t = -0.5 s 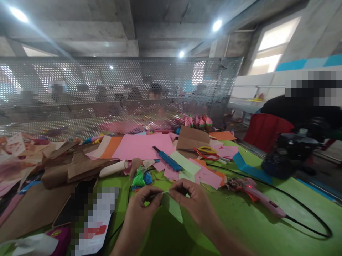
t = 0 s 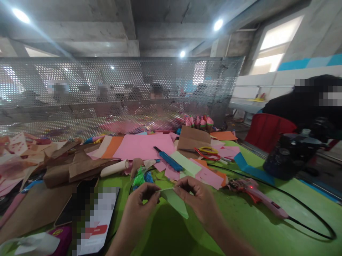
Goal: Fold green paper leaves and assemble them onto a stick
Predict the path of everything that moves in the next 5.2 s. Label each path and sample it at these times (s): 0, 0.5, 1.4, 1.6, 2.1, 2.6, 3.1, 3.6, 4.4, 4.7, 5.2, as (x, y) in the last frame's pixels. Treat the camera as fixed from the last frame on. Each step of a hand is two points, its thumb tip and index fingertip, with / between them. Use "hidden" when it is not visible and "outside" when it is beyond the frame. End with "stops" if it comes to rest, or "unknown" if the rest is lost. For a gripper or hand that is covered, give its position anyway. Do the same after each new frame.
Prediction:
light green pleated paper leaf: (173, 198) (174, 198) (172, 199) (172, 199) (169, 193) (172, 178) (176, 186) (181, 189) stops
left hand: (160, 192)/(160, 192) (159, 191)/(157, 191) (162, 194)/(164, 196) (162, 194)/(164, 197) (159, 188)/(161, 191) (167, 173)/(169, 175) (169, 182)/(172, 184) (172, 186)/(174, 188) (171, 185)/(173, 186) stops
right hand: (175, 187)/(177, 190) (177, 185)/(179, 189) (174, 189)/(176, 193) (173, 191)/(173, 194) (170, 190)/(172, 190) (174, 178)/(176, 179) (177, 182)/(178, 183) (179, 183)/(179, 184) (180, 180)/(180, 183) (179, 182)/(179, 184) (180, 180)/(181, 183)

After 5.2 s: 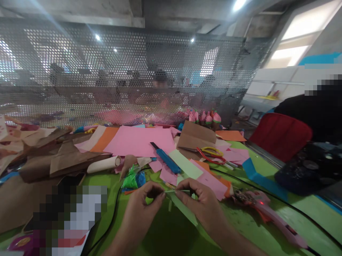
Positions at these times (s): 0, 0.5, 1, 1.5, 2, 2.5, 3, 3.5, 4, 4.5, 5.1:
light green pleated paper leaf: (178, 202) (177, 198) (174, 197) (170, 193) (176, 188) (177, 191) (177, 194) (178, 195) (177, 193) (174, 187) (175, 190)
left hand: (163, 193)/(165, 195) (165, 195)/(169, 196) (165, 192)/(167, 195) (165, 189)/(165, 188) (172, 199)/(178, 206) (171, 202)/(178, 205) (168, 204)/(178, 206) (166, 205)/(178, 203) (170, 203)/(176, 205) (167, 198)/(171, 202) (169, 202)/(174, 205)
right hand: (177, 190)/(177, 193) (175, 192)/(176, 195) (175, 190)/(175, 192) (175, 201)/(176, 191) (178, 190)/(180, 192) (178, 188)/(182, 191) (179, 188)/(185, 194) (179, 188)/(186, 194) (178, 186)/(184, 193) stops

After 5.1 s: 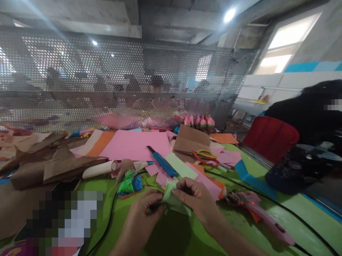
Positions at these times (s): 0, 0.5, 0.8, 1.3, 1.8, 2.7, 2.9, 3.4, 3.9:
light green pleated paper leaf: (170, 192) (170, 193) (170, 193) (170, 193) (169, 194) (159, 187) (158, 185) (164, 187) (168, 189)
left hand: (165, 204)/(170, 207) (169, 208)/(172, 208) (165, 204)/(170, 207) (165, 206)/(169, 205) (167, 206)/(172, 205) (159, 191)/(158, 195) (159, 191)/(158, 195) (165, 196)/(164, 199) (165, 199)/(167, 202)
right hand: (172, 188)/(178, 194) (173, 189)/(176, 192) (172, 191)/(178, 194) (172, 191)/(177, 195) (172, 192)/(176, 195) (174, 194)/(172, 188) (167, 211)/(168, 200) (173, 192)/(177, 197) (173, 190)/(180, 196)

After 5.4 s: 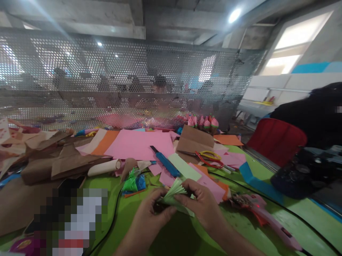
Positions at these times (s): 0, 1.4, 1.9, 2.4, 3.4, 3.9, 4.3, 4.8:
left hand: (174, 207)/(174, 197) (170, 202)/(168, 204) (168, 199)/(166, 202) (168, 204)/(168, 209) (165, 201)/(166, 204) (165, 200)/(165, 204) (165, 202)/(167, 206) (166, 202)/(167, 206)
right hand: (176, 194)/(180, 197) (174, 194)/(180, 198) (176, 190)/(174, 188) (174, 192)/(180, 197) (176, 187)/(177, 189) (176, 192)/(181, 191) (178, 186)/(179, 183) (178, 184)/(181, 192)

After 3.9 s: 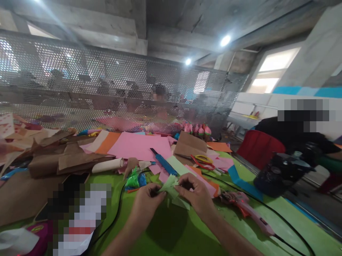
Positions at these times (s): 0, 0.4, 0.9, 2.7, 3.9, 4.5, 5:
left hand: (165, 193)/(165, 197) (165, 195)/(167, 199) (166, 195)/(167, 198) (168, 193)/(168, 196) (165, 187)/(166, 189) (166, 188)/(167, 190) (169, 190)/(170, 192)
right hand: (176, 186)/(179, 186) (178, 180)/(178, 179) (178, 179)/(179, 187) (210, 176)/(201, 164) (176, 179)/(178, 182) (176, 181)/(178, 182) (175, 180)/(178, 185)

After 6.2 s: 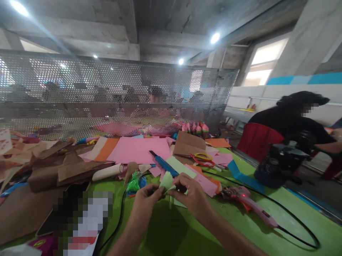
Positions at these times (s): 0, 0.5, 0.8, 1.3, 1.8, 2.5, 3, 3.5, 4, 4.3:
light green pleated paper leaf: (167, 183) (170, 183) (171, 182) (171, 183) (171, 184) (172, 186) stops
left hand: (166, 187)/(164, 190) (167, 189)/(167, 192) (166, 189)/(168, 191) (167, 190)/(168, 191) (167, 191)/(167, 191) (168, 192)/(169, 195) stops
right hand: (169, 190)/(173, 191) (175, 183)/(177, 186) (174, 183)/(177, 181) (172, 183)/(177, 186) (173, 181)/(177, 185) (174, 181)/(179, 186) (175, 182)/(177, 184) (177, 181)/(180, 187) (176, 184)/(180, 189) (173, 183)/(179, 188)

